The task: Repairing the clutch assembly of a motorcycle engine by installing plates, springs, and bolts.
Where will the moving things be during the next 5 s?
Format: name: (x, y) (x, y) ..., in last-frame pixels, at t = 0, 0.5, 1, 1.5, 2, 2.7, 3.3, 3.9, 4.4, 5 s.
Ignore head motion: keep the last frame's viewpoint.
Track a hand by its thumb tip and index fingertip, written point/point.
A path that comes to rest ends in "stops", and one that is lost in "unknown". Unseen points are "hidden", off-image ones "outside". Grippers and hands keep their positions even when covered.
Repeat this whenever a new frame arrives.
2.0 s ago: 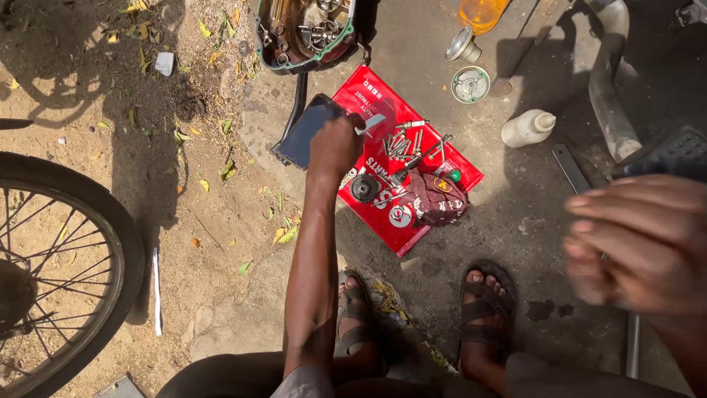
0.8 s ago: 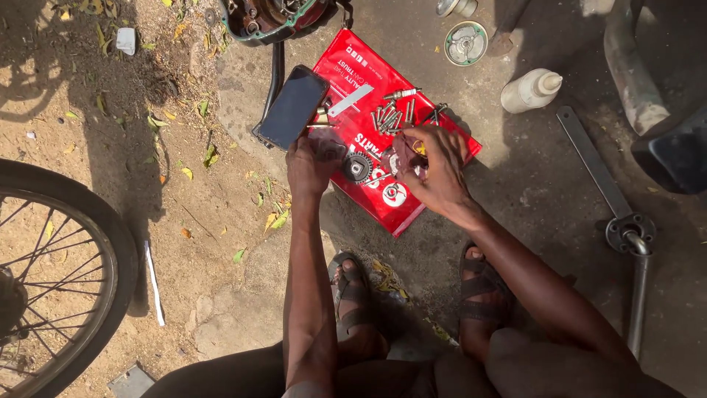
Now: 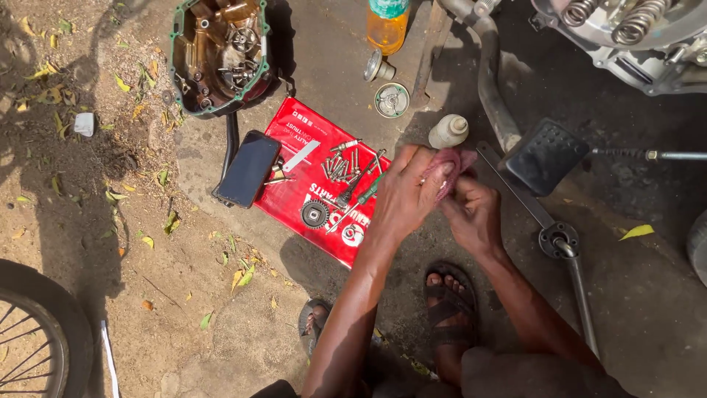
maroon cloth rag: (447, 169) (396, 208) (413, 198) (445, 192) (419, 160) (309, 190) (309, 190) (309, 190) (309, 190) (325, 165)
square metal clutch lifter plate: (406, 189) (453, 190) (454, 209) (470, 194) (458, 182) (441, 209) (456, 233) (366, 205) (374, 196) (420, 181)
small ball bearing: hidden (455, 195) (453, 212) (456, 198) (459, 184) (441, 212) (460, 244) hidden hidden (373, 159)
left hand: (426, 163)/(420, 154) (390, 176)/(399, 174) (420, 170)/(415, 151) (453, 170)/(453, 166) (421, 150)/(427, 156) (415, 225)/(387, 159) (447, 261)/(440, 224) (359, 204)/(355, 190) (365, 199)/(355, 192) (333, 179)/(325, 152)
right hand: (435, 193)/(438, 195) (451, 203)/(448, 191) (453, 217)/(450, 202) (459, 207)/(454, 190) (461, 195)/(456, 188) (458, 216)/(445, 212) (470, 250)/(460, 224) (372, 214)/(376, 183) (377, 198)/(379, 189) (448, 154)/(399, 169)

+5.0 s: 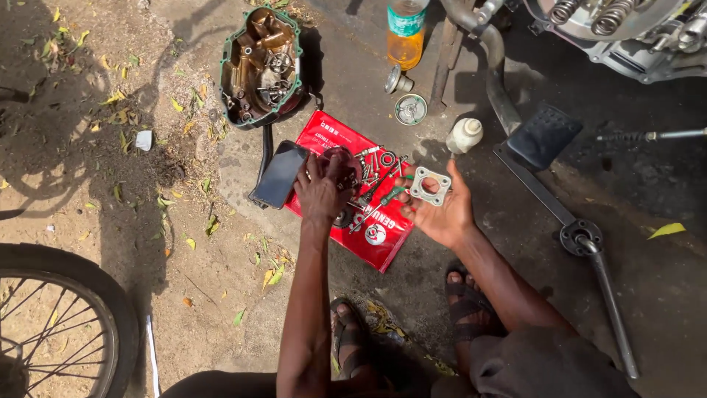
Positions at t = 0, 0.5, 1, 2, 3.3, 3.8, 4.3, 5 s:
maroon cloth rag: (340, 169) (429, 154) (399, 214) (310, 155) stops
square metal clutch lifter plate: (430, 186) (444, 183) (462, 179) (460, 262) hidden hidden (592, 29) (638, 43)
left hand: (350, 186)/(343, 161) (433, 191)/(437, 173) (414, 190)/(419, 186) (377, 170)/(374, 160) (452, 91)/(432, 51) (360, 190)/(371, 180) (359, 192)/(364, 185) (397, 188)/(390, 172)
right hand: (456, 161)/(409, 174) (460, 154)/(437, 151) (484, 146)/(454, 159) (458, 254)/(439, 218) unknown

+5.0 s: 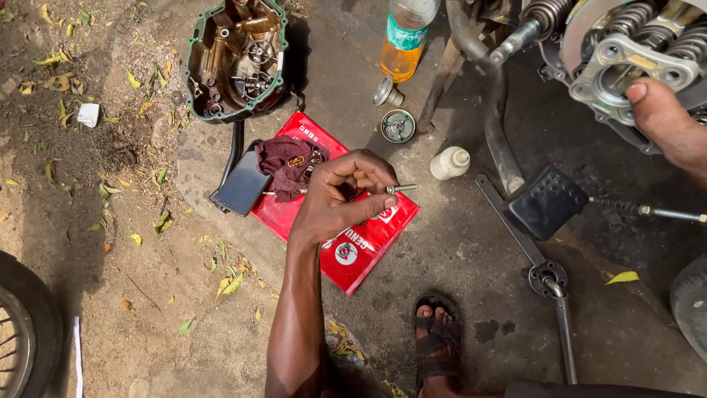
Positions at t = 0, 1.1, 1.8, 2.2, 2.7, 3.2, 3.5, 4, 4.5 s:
square metal clutch lifter plate: (630, 77) (630, 75) (604, 57) (597, 52) (614, 44) (618, 32) (613, 34) (613, 44) (615, 43)
steel clutch bolt: (401, 189) (587, 70) (586, 36) (584, 31) (596, 24) hidden hidden hidden hidden
left hand: (393, 202)/(389, 184) (571, 108)/(572, 80) (585, 58)/(573, 32) (582, 50)/(574, 26) (585, 42)/(583, 19) (598, 35)/(606, 4) (580, 42)/(593, 13) (581, 47)/(587, 24) (584, 42)/(583, 21)
right hand: (627, 87)/(607, 95) (650, 90)/outside (604, 75)/outside (586, 76)/outside (600, 61)/outside (597, 56)/outside (598, 57)/outside (600, 67)/outside (601, 66)/outside

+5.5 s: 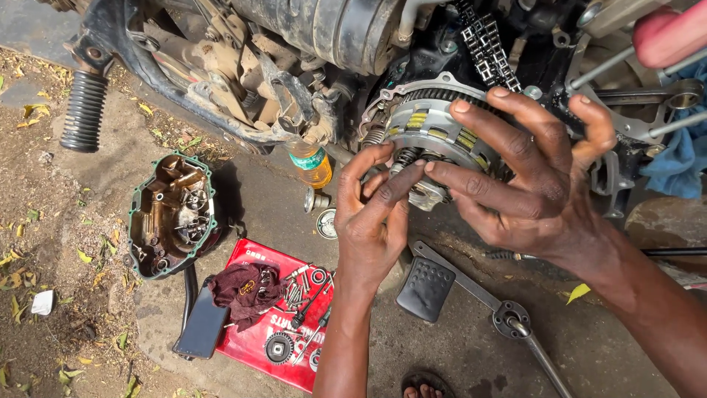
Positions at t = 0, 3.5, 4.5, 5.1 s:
square metal clutch lifter plate: (423, 189) (473, 159) (449, 152) (459, 147)
left hand: (405, 187)/(418, 165) (305, 272)/(297, 272) (461, 173)/(446, 170) (456, 168)/(450, 158)
right hand: (464, 186)/(441, 173) (476, 179)/(494, 143) (455, 170)/(466, 137) (459, 171)/(492, 134)

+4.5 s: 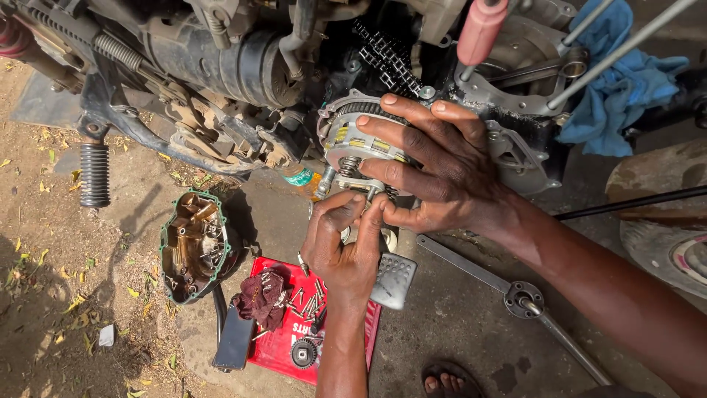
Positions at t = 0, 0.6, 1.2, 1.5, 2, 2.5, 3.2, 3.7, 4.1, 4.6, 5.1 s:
square metal clutch lifter plate: (359, 187) (365, 182) (365, 180) (363, 182) (359, 181) (356, 182) (372, 192) (483, 161) hidden hidden hidden
left hand: (380, 201)/(363, 202) (374, 197)/(365, 190) (373, 198)/(366, 186) (377, 199)/(368, 188) (372, 195)/(359, 189) (371, 198)/(358, 189) (323, 235)/(312, 226) (373, 241)/(367, 228) (296, 300)/(293, 293) (304, 325)/(301, 315) (320, 329)/(317, 323)
right hand: (372, 200)/(367, 172) (377, 200)/(383, 168) (377, 200)/(388, 160) (376, 199)/(389, 160) (368, 204)/(387, 159) (374, 198)/(386, 159) (387, 208)/(395, 159) (492, 181)/(476, 161) unknown

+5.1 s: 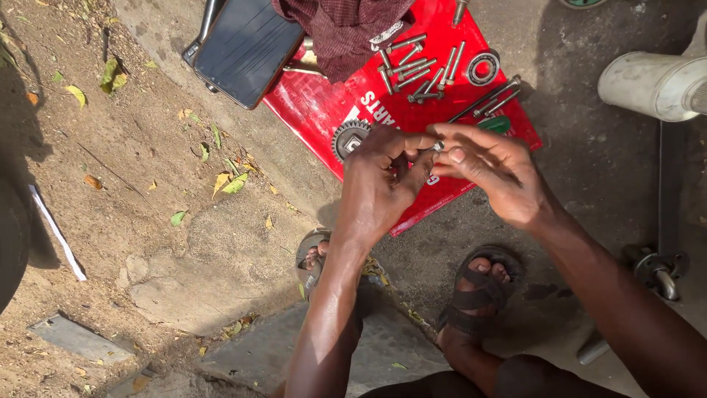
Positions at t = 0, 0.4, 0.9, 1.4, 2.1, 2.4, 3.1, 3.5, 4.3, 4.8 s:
maroon cloth rag: (345, 28) (345, 28) (345, 28) (346, 51) (312, 118) stops
steel clutch bolt: (439, 146) (507, 127) (441, 213) (519, 159) (547, 157) (545, 178) (555, 216) (565, 233) (558, 169) hidden
steel clutch bolt: hidden hidden (423, 215) (505, 162) (531, 158) (529, 171) (539, 203) (544, 230) (550, 166) hidden
steel clutch bolt: hidden hidden hidden hidden hidden (477, 153) (513, 201) (510, 218) (505, 208) hidden
left hand: (428, 153)/(426, 140) (411, 102)/(407, 84) (423, 235)/(431, 210) (331, 18)/outside (407, 65)/(418, 50) (474, 151)/(479, 129) (544, 256)/(560, 189) (538, 266)/(587, 229) (465, 216)/(470, 182) (562, 203)/(566, 174)
right hand: (468, 145)/(446, 124) (502, 135)/(493, 126) (453, 221)/(436, 204) (518, 172)/(509, 146) (538, 177)/(534, 147) (588, 177)/(528, 149) (636, 211)/(543, 176) (595, 245)/(532, 181) (580, 157)/(548, 146) (580, 160)/(540, 164)

